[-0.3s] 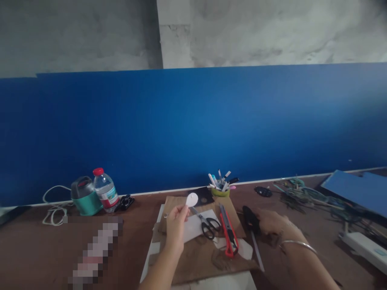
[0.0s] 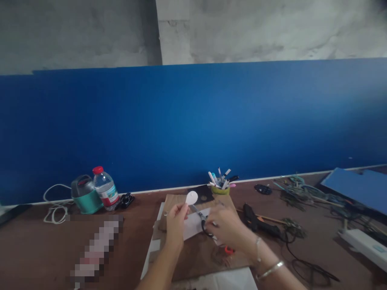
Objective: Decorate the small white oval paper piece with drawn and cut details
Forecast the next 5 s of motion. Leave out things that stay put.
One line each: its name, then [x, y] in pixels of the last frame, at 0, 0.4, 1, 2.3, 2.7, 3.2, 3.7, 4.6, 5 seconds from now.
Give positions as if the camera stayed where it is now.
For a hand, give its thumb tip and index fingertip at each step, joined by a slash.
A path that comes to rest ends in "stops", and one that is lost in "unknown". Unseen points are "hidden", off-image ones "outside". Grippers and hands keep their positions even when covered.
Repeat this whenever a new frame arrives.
white oval paper piece: [192, 198] [193, 198] [201, 204] [203, 205] [204, 206] [203, 208] [203, 209] [201, 209] [199, 210]
left hand: [188, 203]/[188, 207] [189, 202]/[189, 208] [198, 209]/[196, 214] [197, 210]/[197, 215] [199, 209]/[198, 215] [200, 209]/[198, 218] [200, 209]/[198, 218] [199, 208]/[198, 215] [198, 210]/[200, 213]
right hand: [215, 224]/[213, 230] [195, 249]/[193, 247] [206, 207]/[204, 211] [204, 206]/[206, 207] [202, 208]/[202, 210] [200, 211]/[202, 214] [199, 211]/[200, 214] [205, 217]/[199, 203] [203, 218]/[198, 205]

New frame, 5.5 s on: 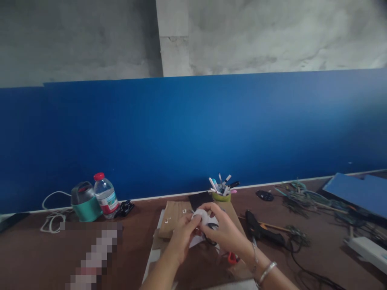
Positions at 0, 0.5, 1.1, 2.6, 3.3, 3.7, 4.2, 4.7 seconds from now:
white oval paper piece: [201, 217] [208, 214] [203, 212] [193, 208] [190, 204] [201, 217] [195, 208] [196, 208]
small brown cardboard cutout: hidden [205, 214] [206, 213] [193, 209] [191, 205] [201, 219] [195, 209] [198, 210]
left hand: [200, 215]/[203, 219] [194, 210]/[203, 215] [197, 214]/[196, 221] [189, 212]/[193, 209] [186, 208]/[187, 209] [195, 216]/[199, 215] [189, 211]/[191, 211] [191, 212]/[191, 216]
right hand: [204, 224]/[199, 212] [206, 221]/[206, 211] [205, 217]/[203, 203] [225, 193]/[205, 195] [211, 209]/[209, 204] [204, 222]/[201, 222] [209, 209]/[213, 222] [218, 207]/[215, 195]

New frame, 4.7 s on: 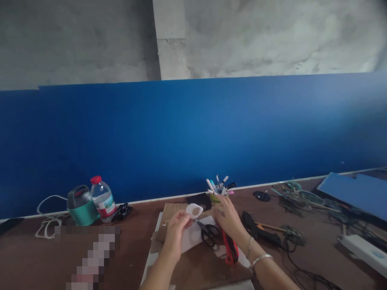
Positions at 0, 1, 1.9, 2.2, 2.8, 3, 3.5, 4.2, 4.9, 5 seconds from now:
white oval paper piece: [194, 210] hidden [189, 207] [181, 202] [193, 210] stops
small brown cardboard cutout: [196, 212] hidden [190, 207] [183, 203] [195, 211] stops
white marker pen: hidden [201, 223] [202, 223] [202, 223] [217, 213] [215, 218] stops
right hand: [217, 208]/[214, 196] [203, 220]/[202, 223] [192, 233]/[189, 243] [201, 233]/[191, 223] [210, 203]/[208, 211] [206, 210]/[208, 214] [203, 213]/[206, 216] [205, 214]/[208, 216] stops

